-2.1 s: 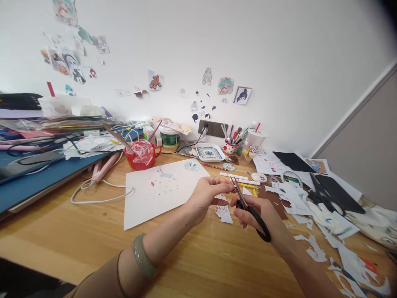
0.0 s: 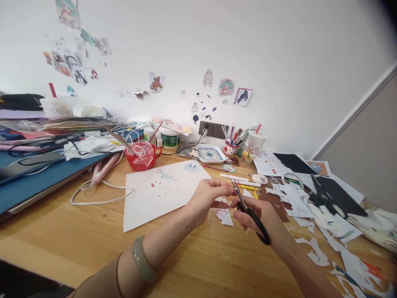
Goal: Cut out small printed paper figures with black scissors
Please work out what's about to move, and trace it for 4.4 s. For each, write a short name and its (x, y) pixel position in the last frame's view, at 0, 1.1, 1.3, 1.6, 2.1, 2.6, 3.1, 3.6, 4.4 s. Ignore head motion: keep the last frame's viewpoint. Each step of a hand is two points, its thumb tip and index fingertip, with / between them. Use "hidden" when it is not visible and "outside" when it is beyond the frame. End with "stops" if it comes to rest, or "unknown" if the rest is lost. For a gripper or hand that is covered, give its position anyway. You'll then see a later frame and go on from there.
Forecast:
black-handled scissors: (246, 208) (245, 208) (251, 202) (251, 198) (244, 199) (240, 201) (243, 200) stops
tiny paper cutout: (235, 190) (234, 188) (234, 187) (192, 169) hidden hidden hidden hidden hidden
left hand: (235, 190)/(234, 191) (235, 188)/(234, 190) (232, 184)/(231, 186) (192, 167)/(192, 170) (173, 176)/(172, 176) (172, 174)/(174, 171) (172, 173)/(174, 174) stops
right hand: (232, 214)/(236, 212) (232, 213)/(235, 212) (235, 202)/(237, 207) (236, 200)/(238, 204) (232, 201)/(236, 207) (227, 204)/(232, 210) (230, 202)/(233, 208) (232, 202)/(234, 205) (234, 200)/(235, 205)

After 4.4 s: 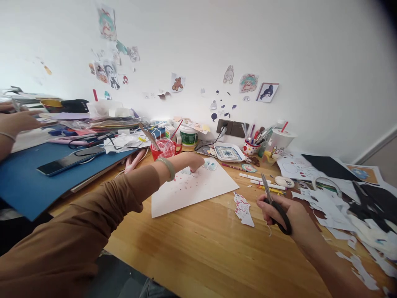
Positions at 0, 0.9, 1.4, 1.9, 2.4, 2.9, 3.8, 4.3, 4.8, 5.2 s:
black-handled scissors: (270, 199) (271, 200) (269, 200) (267, 202) (267, 202) (266, 202) (281, 195) (281, 194) (280, 193) (291, 189)
paper scrap with red printed figures: (243, 209) (243, 209) (243, 209) (243, 209) (243, 209) (243, 209) (244, 211) (246, 207) (265, 209) (268, 207)
left hand: (192, 171)/(194, 171) (196, 173)/(200, 172) (193, 172)/(195, 172) (192, 173)/(194, 175) (193, 172)/(196, 173) (193, 171)/(197, 171) (238, 207)/(233, 199) (257, 230)/(256, 224) (261, 210)/(264, 201) (254, 207)/(274, 194)
right hand: (258, 199)/(258, 204) (257, 200)/(258, 205) (255, 200)/(257, 206) (252, 202)/(255, 209) (252, 202)/(254, 208) (252, 201)/(256, 210) (265, 193)/(265, 194) (266, 192)/(265, 193) (267, 193)/(269, 197) (271, 192)/(277, 185)

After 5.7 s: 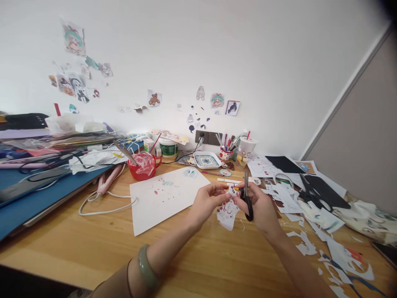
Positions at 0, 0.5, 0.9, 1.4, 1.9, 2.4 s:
black-handled scissors: (246, 195) (244, 195) (257, 189) (257, 189) (256, 188) (241, 194)
paper scrap with red printed figures: (228, 210) (225, 197) (237, 199) (230, 189) (234, 198) (216, 172)
left hand: (232, 196)/(231, 190) (219, 183)/(216, 186) (229, 198)/(225, 192) (223, 188)/(220, 189) (230, 202)/(226, 202) (215, 180)/(214, 182)
right hand: (231, 199)/(237, 189) (231, 201)/(234, 190) (243, 190)/(249, 182) (241, 191)/(243, 182) (241, 190)/(246, 181) (229, 197)/(229, 190)

